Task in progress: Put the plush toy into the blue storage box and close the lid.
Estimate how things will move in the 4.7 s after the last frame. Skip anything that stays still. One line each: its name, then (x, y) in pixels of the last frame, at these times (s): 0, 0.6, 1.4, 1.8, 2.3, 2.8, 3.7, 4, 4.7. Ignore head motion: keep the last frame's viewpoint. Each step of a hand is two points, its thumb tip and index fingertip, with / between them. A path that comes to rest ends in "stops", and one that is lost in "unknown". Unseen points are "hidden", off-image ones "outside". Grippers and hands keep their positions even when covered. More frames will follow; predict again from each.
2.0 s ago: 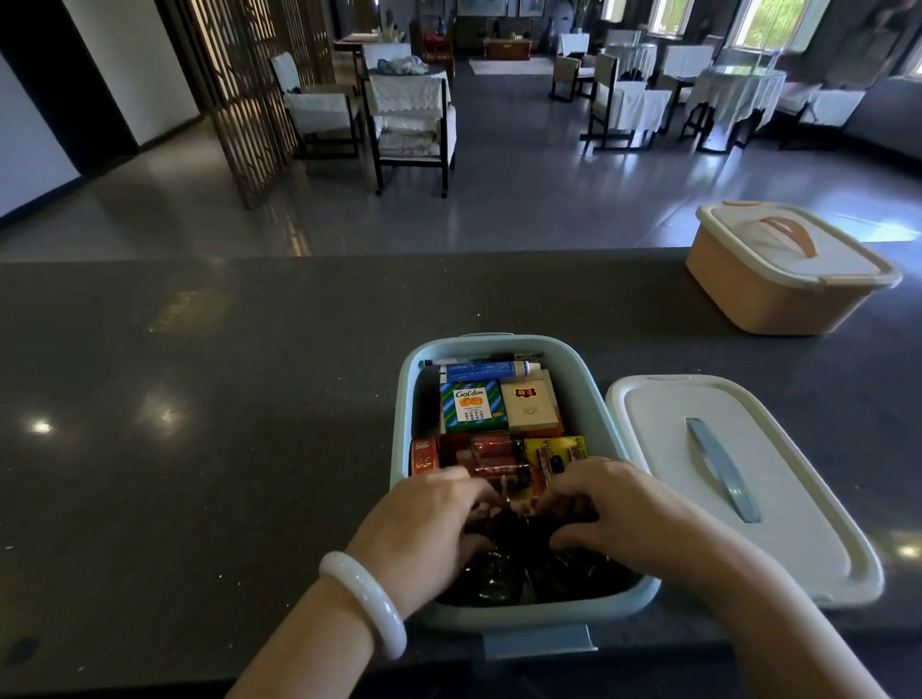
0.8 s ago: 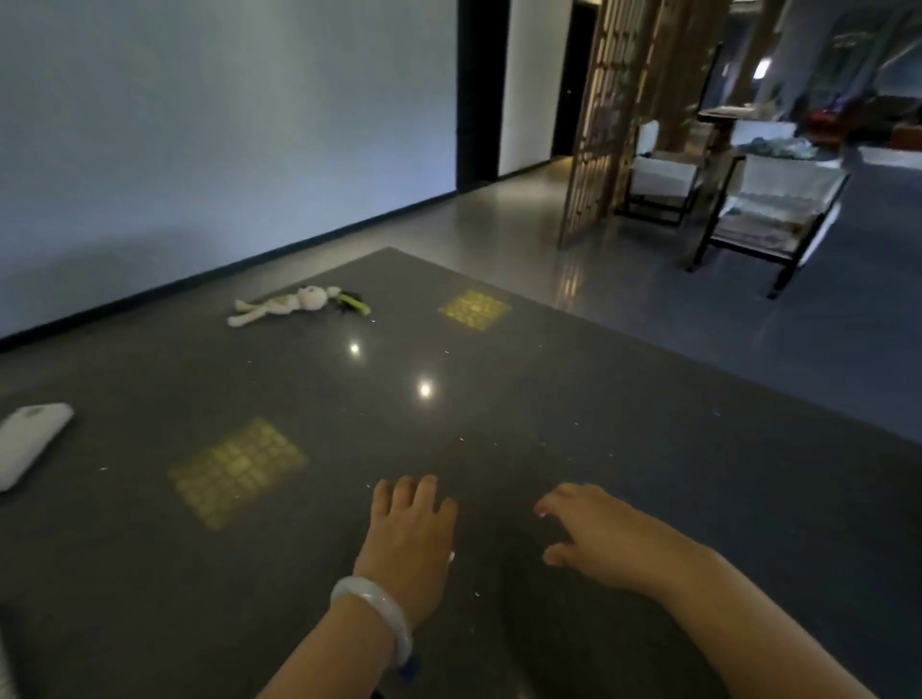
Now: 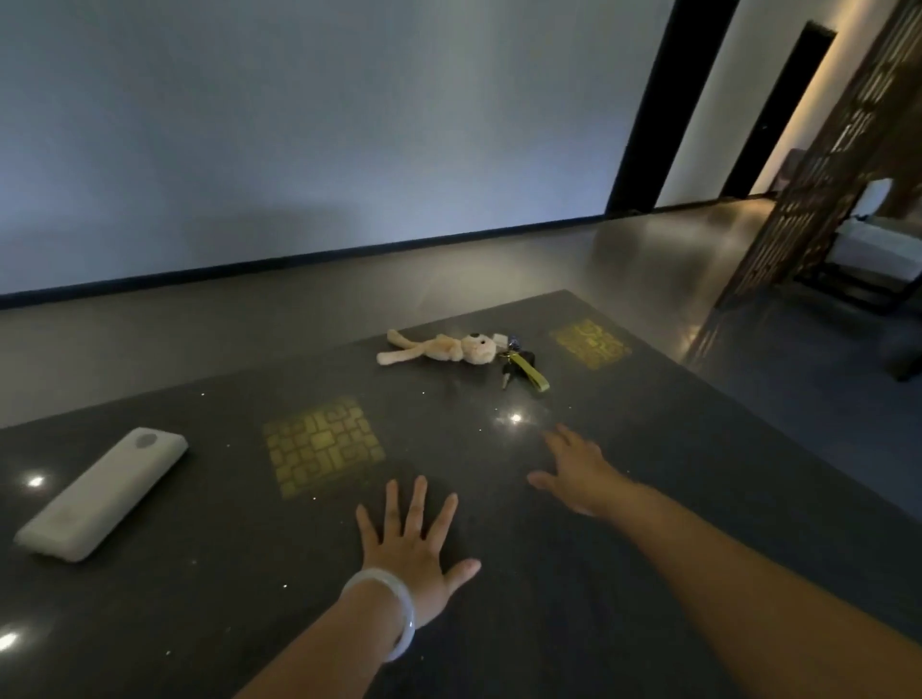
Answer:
plush rabbit keychain with keys and green strap: (465, 350) (467, 352) (520, 438) (578, 546) outside hidden hidden hidden hidden
left hand: (475, 555)/(453, 489) (478, 563)/(457, 492) (475, 558)/(452, 488) (476, 556)/(453, 489) outside unknown
right hand: (528, 472)/(546, 426) (528, 441)/(541, 416) (495, 476)/(489, 423) (559, 590)/(557, 546) outside unknown

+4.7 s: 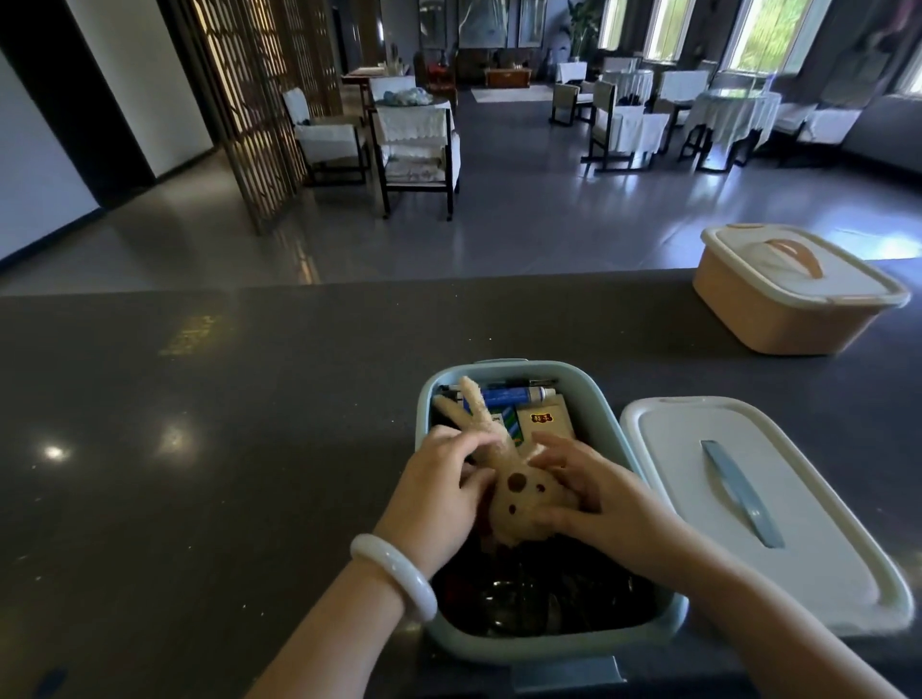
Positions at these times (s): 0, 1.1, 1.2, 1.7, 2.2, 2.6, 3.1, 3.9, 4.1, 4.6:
plush rabbit keychain with keys and green strap: (511, 480) (502, 505) (503, 501) (501, 500) (467, 431) (489, 479) (489, 479) (489, 479) hidden hidden
white lid with blue handle: (749, 497) (749, 497) (749, 497) (749, 497) (749, 497) (749, 497) (753, 496) (776, 380) (663, 401) (516, 479)
left hand: (493, 467)/(508, 434) (520, 496)/(530, 452) (511, 494)/(519, 442) (515, 493)/(517, 441) (583, 454)/(568, 407) (737, 463)/(700, 405) (691, 489)/(640, 449) (689, 352)/(654, 306) (568, 371)/(547, 326) (422, 467)/(402, 421)
right hand: (528, 521)/(521, 453) (532, 496)/(529, 444) (535, 500)/(535, 447) (538, 498)/(533, 467) (608, 457)/(597, 432) (763, 449)/(752, 422) (801, 487)/(808, 470) (823, 368)/(814, 341) (724, 379)/(715, 350) (610, 446)/(607, 422)

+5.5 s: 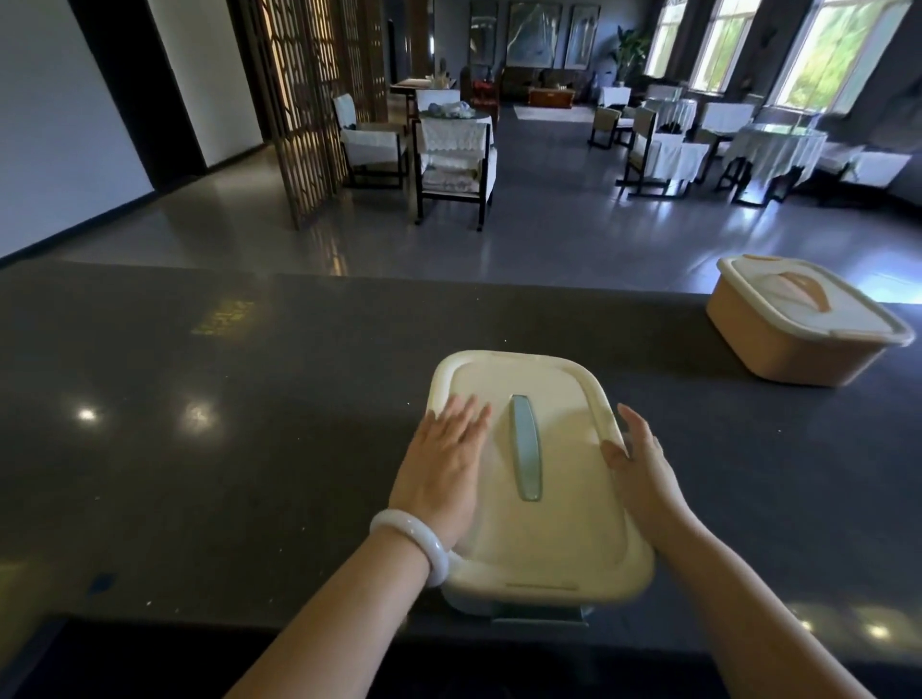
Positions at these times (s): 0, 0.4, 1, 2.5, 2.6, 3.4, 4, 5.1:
blue storage box: (526, 605) (526, 605) (526, 605) hidden hidden hidden (526, 538) (599, 408)
white lid with blue handle: (527, 454) (525, 456) (525, 462) (529, 465) (530, 463) (532, 464) (521, 419) (600, 334)
left hand: (457, 443)/(487, 390) (506, 461)/(505, 418) (504, 463)/(505, 419) (536, 409)/(528, 371) (536, 409)/(528, 372) (537, 411)/(528, 375) (496, 396)/(469, 354) (543, 355)/(522, 325)
right hand: (607, 437)/(617, 402) (544, 495)/(537, 440) (536, 614)/(522, 490) (526, 359)/(537, 377) (530, 363)/(532, 367) (535, 363)/(532, 357) (644, 392)/(633, 396) (683, 352)/(707, 344)

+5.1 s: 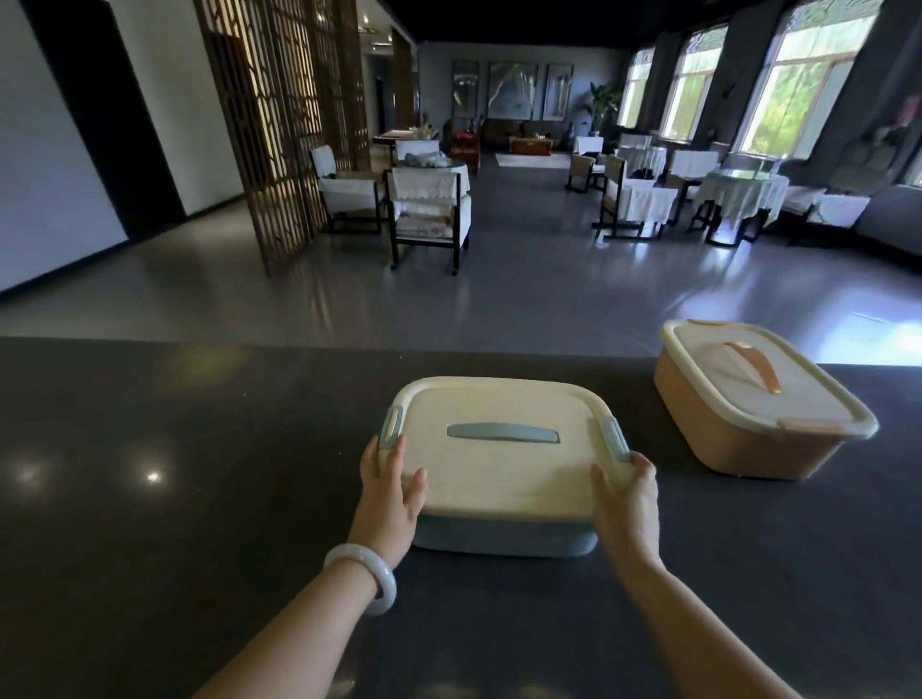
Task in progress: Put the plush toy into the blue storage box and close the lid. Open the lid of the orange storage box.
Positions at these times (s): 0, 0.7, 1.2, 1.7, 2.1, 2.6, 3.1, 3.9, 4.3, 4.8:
blue storage box: (504, 530) (504, 434) (503, 421) stops
white lid with blue handle: (503, 437) (504, 363) (502, 351) stops
orange storage box: (742, 440) (742, 440) (742, 440) (742, 440) (772, 451) (772, 464) (729, 597) outside outside outside
white lid with orange handle: (755, 372) (755, 372) (755, 372) (755, 372) (758, 372) (759, 377) (709, 468) (324, 621) (215, 610) (112, 589)
left hand: (421, 472)/(402, 430) (441, 380)/(425, 356) (445, 368)/(427, 341) (580, 373)/(562, 349) (739, 390)/(703, 370) (738, 407)/(692, 382) (665, 519)/(625, 480) outside outside/(28, 692) outside
right hand: (600, 461)/(631, 448) (579, 376)/(602, 369) (574, 369)/(595, 361) (699, 372)/(702, 356) (819, 395)/(833, 369) (857, 408)/(845, 408) (828, 513)/(834, 516) (426, 686)/(456, 616) (308, 661)/(351, 596) (178, 654)/(225, 607)

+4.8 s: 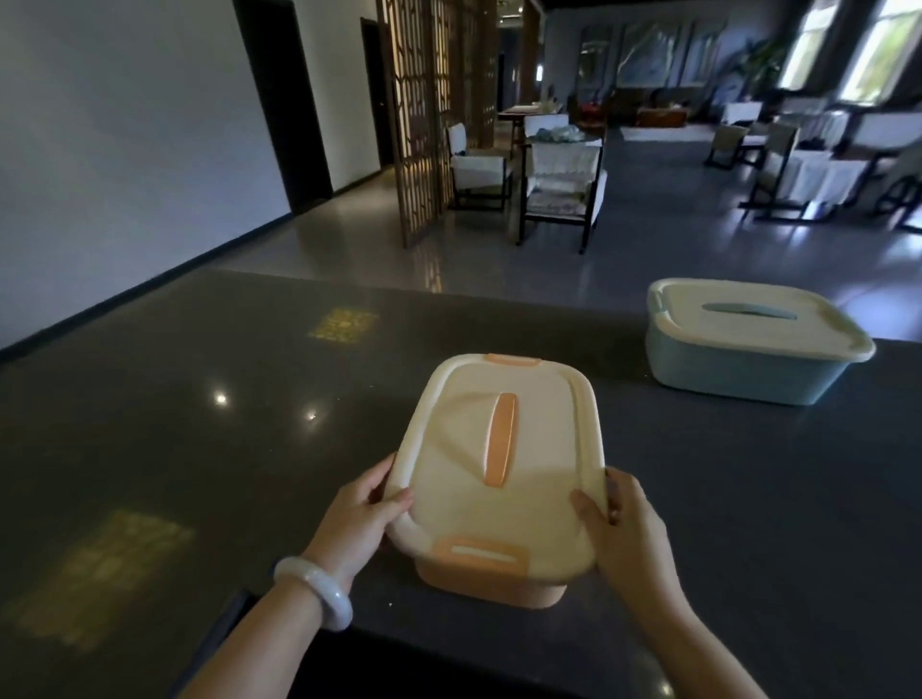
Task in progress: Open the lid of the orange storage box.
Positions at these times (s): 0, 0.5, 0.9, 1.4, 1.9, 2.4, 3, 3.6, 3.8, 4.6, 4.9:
white lid with orange handle: (500, 445) (501, 444) (501, 444) (501, 444) (501, 444) (501, 444) (504, 446) (501, 443) (544, 408) (768, 527) (752, 548)
left hand: (412, 491)/(405, 453) (480, 454)/(473, 408) (480, 453)/(473, 407) (492, 416)/(485, 382) (489, 451)/(494, 392) (494, 443)/(490, 390) (495, 422)/(492, 387) (428, 440)/(415, 434) (459, 395)/(440, 366) (702, 521)/(652, 488) (685, 543)/(633, 503)
right hand: (578, 493)/(595, 470) (473, 575)/(479, 531) (479, 573)/(493, 552) (519, 486)/(522, 475) (514, 371)/(522, 356) (518, 345)/(527, 364) (562, 454)/(603, 428) (569, 454)/(585, 443) (622, 432)/(643, 410) (832, 553)/(859, 532) (821, 560)/(866, 541)

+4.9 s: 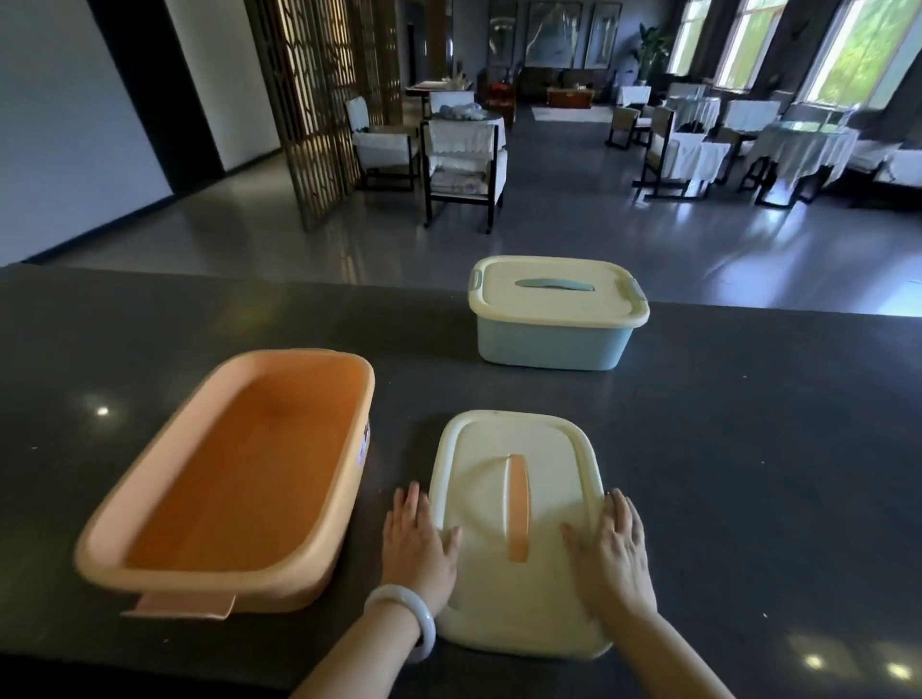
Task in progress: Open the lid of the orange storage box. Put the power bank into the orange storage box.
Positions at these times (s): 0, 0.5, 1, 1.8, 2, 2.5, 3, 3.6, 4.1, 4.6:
white lid with orange handle: (517, 513) (496, 493) (496, 493) hidden hidden hidden hidden hidden hidden hidden
left hand: (456, 517)/(421, 483) (455, 511)/(444, 476) (126, 525)/(128, 493) outside outside outside outside outside outside outside
right hand: (573, 516)/(618, 492) (545, 471)/(571, 441) (228, 457)/(230, 408) outside outside outside outside outside outside outside

